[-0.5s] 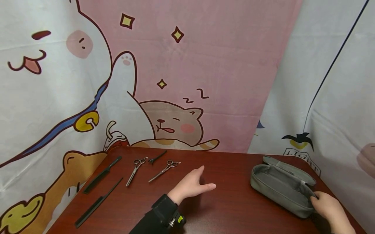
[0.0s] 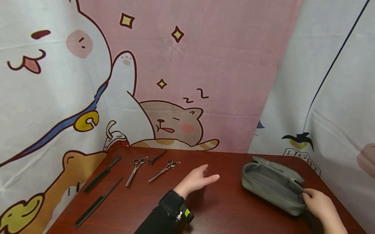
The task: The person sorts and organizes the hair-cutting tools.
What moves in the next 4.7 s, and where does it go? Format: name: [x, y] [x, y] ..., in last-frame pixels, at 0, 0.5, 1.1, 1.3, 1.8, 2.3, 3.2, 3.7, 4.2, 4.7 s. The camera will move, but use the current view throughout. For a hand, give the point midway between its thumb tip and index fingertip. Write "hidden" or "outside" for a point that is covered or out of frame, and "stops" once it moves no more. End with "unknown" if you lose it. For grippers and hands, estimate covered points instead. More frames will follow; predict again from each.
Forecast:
grey zippered case: hidden hidden [236, 182] [228, 182] [214, 183] [208, 185] stops
left hand: [215, 172] [222, 170] [212, 175] [206, 176] [191, 179] [185, 182] [183, 186] [178, 175] [159, 168] [158, 170]

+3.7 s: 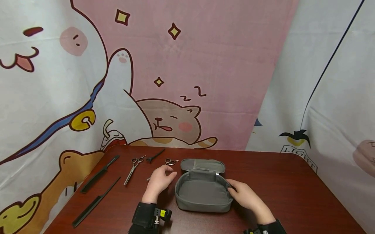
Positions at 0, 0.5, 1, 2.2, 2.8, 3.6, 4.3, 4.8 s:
silver hair scissors: [167, 164] [167, 164] [167, 164] [167, 164] [165, 168] [166, 167] [167, 159] [178, 165]
left hand: [176, 174] [157, 167] [156, 168] [160, 172] [157, 174] [157, 176] [165, 169] [178, 173]

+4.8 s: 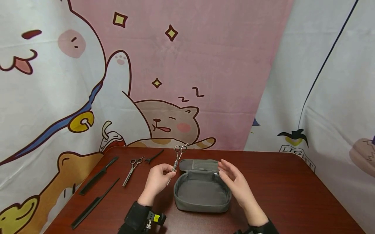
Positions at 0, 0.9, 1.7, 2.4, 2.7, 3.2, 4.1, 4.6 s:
silver hair scissors: [175, 164] [198, 170] [206, 174] [208, 174] [208, 175] [205, 175] [199, 181] [198, 183]
left hand: [176, 173] [198, 182] [203, 189] [204, 186] [201, 178] [195, 173] [197, 177] [197, 180]
right hand: [222, 167] [206, 170] [205, 176] [207, 175] [208, 177] [206, 180] [202, 186] [201, 188]

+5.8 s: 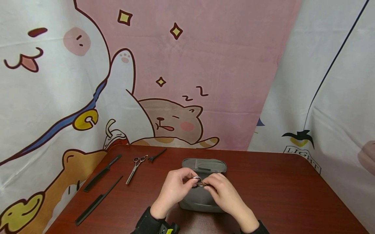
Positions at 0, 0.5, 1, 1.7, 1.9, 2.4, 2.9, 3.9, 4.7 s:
silver hair scissors: [202, 184] [203, 181] [195, 174] [185, 169] [183, 168] [181, 166] [178, 164] [179, 161] [179, 159]
left hand: [200, 180] [195, 177] [185, 170] [174, 165] [172, 164] [167, 163] [164, 164] [167, 162] [168, 160]
right hand: [205, 188] [203, 183] [205, 181] [217, 174] [221, 173] [229, 170] [232, 170] [234, 168] [230, 165]

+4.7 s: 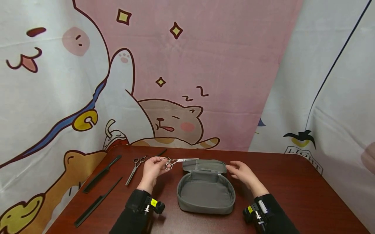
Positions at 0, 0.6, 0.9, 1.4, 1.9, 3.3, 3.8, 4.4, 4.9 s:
silver hair scissors: [179, 160] [178, 160] [178, 160] [177, 157] [177, 154] [183, 155] [187, 154] [193, 153] [195, 153]
left hand: [168, 160] [166, 160] [166, 160] [165, 158] [164, 156] [170, 154] [174, 154] [179, 153] [181, 153]

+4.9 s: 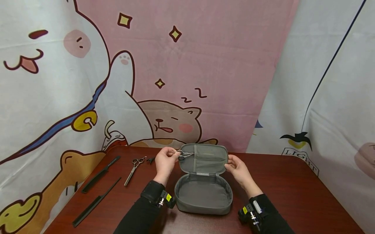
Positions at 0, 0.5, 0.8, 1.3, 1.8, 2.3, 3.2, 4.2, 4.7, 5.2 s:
left hand: [179, 154] [181, 154] [184, 154] [187, 154] [186, 154] [179, 155] [160, 157] [141, 161] [139, 166] [137, 172]

